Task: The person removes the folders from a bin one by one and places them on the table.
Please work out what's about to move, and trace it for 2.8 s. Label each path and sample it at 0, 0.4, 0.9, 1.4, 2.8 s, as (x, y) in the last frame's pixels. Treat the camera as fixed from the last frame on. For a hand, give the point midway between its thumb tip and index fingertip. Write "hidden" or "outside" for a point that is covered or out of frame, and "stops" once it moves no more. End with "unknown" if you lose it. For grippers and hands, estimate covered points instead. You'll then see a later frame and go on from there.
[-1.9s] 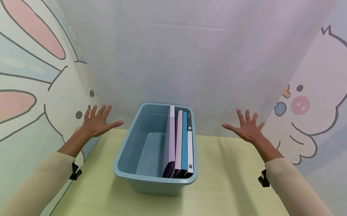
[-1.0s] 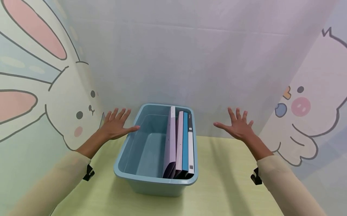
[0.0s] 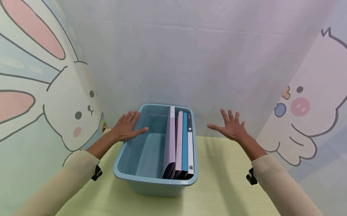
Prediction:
right hand: (218, 118) (216, 118) (210, 120) (200, 121) (175, 123)

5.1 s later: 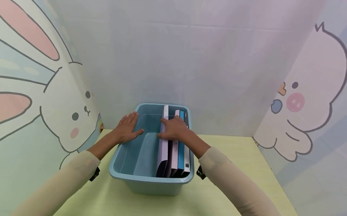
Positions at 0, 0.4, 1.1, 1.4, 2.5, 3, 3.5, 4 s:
purple folder: (163, 142) (165, 141) (167, 139) (167, 139) (167, 140) (167, 139) (169, 138) (173, 138)
right hand: (158, 127) (159, 127) (162, 123) (163, 123) (165, 122) (170, 118) (179, 114) (187, 114)

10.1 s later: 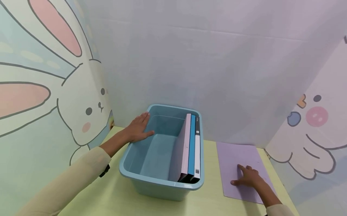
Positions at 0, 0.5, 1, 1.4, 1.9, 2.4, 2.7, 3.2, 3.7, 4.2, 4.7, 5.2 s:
purple folder: (243, 170) (249, 171) (252, 172) stops
right hand: (238, 178) (245, 179) (248, 179) (248, 178) (246, 165) (234, 152) (225, 148) (212, 137) (202, 126) (188, 129) (182, 127) (177, 130)

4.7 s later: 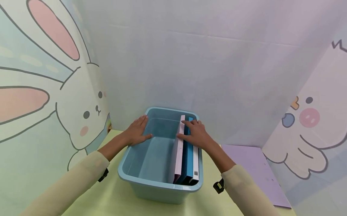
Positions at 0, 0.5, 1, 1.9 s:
right hand: (180, 129) (175, 132) (176, 129) (182, 122)

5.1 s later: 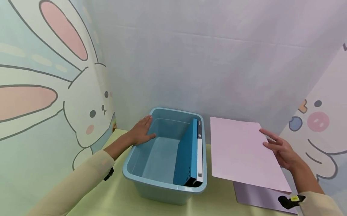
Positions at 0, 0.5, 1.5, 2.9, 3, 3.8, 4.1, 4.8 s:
pink folder: (242, 151) (239, 164) (241, 176) (242, 175) (243, 175) (250, 176) stops
right hand: (265, 136) (260, 148) (262, 167) (222, 183) (223, 183) (231, 180) stops

